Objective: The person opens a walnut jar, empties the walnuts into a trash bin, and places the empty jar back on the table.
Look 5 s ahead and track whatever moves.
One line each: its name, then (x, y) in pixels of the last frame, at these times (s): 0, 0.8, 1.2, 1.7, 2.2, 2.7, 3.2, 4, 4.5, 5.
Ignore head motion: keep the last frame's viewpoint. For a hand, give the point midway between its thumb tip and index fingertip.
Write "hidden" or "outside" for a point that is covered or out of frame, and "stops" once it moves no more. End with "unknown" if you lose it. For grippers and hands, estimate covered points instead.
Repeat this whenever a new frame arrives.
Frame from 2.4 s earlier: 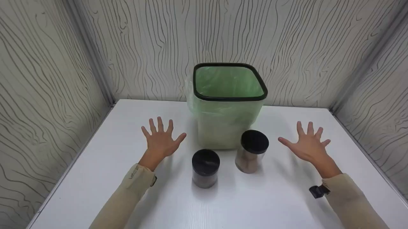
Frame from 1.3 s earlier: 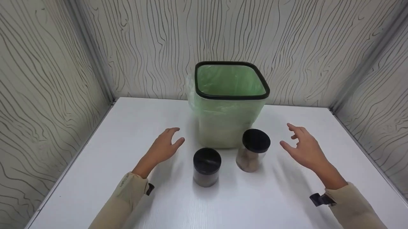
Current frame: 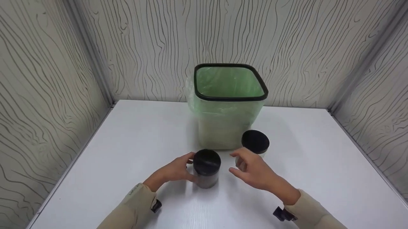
clear plastic jar: (206, 174) (206, 174) (207, 174) (208, 169) (212, 166) (214, 164) (216, 164) (218, 170) (218, 165) (218, 170)
black round jar lid: (207, 162) (207, 162) (208, 162) (211, 156) (217, 153) (221, 151) (226, 154) (229, 160) (231, 157) (231, 162)
left hand: (206, 174) (209, 175) (209, 175) (210, 170) (214, 171) (217, 169) (221, 171) (225, 178) stops
right hand: (234, 169) (222, 171) (224, 172) (228, 166) (231, 164) (230, 159) (228, 159) (228, 167) (231, 161) (230, 167)

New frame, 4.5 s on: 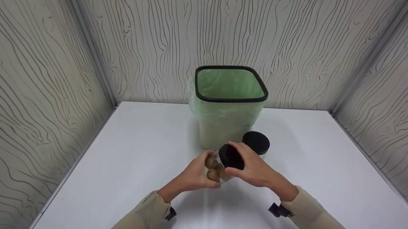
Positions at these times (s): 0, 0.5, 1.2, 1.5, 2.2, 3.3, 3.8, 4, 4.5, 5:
right hand: (232, 162) (230, 168) (230, 162) (229, 164) (231, 170) (232, 160) (232, 166) (232, 167) (231, 159) (231, 164)

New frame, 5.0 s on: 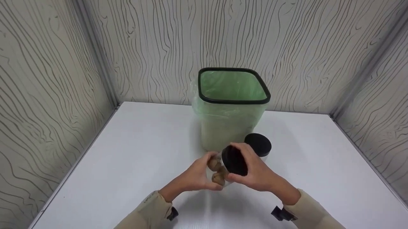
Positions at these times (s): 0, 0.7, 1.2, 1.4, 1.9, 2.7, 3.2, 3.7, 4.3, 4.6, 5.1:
clear plastic jar: (221, 168) (222, 173) (222, 173) (221, 170) (219, 167) (218, 163) (217, 162) (214, 160) stops
black round jar lid: (235, 161) (237, 165) (239, 164) (241, 161) (250, 156) (275, 148) (289, 146) (292, 146) (288, 154) (287, 158) (287, 161)
left hand: (227, 176) (229, 179) (227, 179) (226, 177) (223, 173) (220, 170) (219, 169) stops
right hand: (233, 165) (235, 170) (237, 170) (239, 166) (248, 160) (273, 151) (289, 148) (293, 149) (289, 158) (288, 162) (288, 166)

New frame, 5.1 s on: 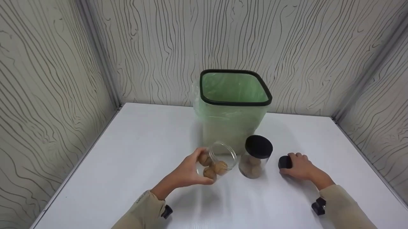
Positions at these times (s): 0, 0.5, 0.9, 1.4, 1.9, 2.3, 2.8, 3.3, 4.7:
clear plastic jar: (215, 162) (216, 162) (214, 159) (210, 154) (207, 143) (205, 132) (198, 113) (194, 102) (192, 85)
left hand: (218, 169) (218, 169) (216, 166) (213, 162) (210, 152) (207, 141) (200, 124) (197, 113) (191, 92)
right hand: (289, 168) (288, 169) (289, 161) (291, 135) (285, 115) (276, 106) (271, 100) (269, 99) unknown

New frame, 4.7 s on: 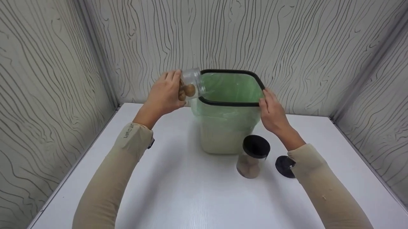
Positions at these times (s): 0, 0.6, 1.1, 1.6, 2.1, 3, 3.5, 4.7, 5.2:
clear plastic jar: (190, 85) (190, 83) (199, 80) (209, 82) (208, 81) (195, 78) (182, 83) (177, 116) (175, 126)
left hand: (188, 92) (188, 88) (196, 82) (207, 80) (207, 78) (194, 85) (183, 94) (181, 125) (180, 135)

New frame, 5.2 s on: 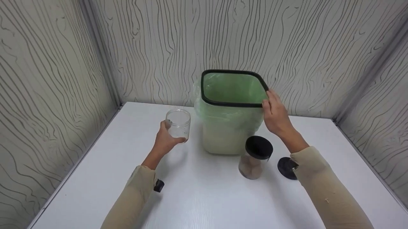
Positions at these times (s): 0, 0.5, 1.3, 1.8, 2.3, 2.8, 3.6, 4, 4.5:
clear plastic jar: (178, 126) (178, 131) (178, 135) stops
right hand: (270, 101) (270, 101) (270, 102) (270, 101) (270, 100) (270, 100) (277, 121) (276, 140) (272, 157)

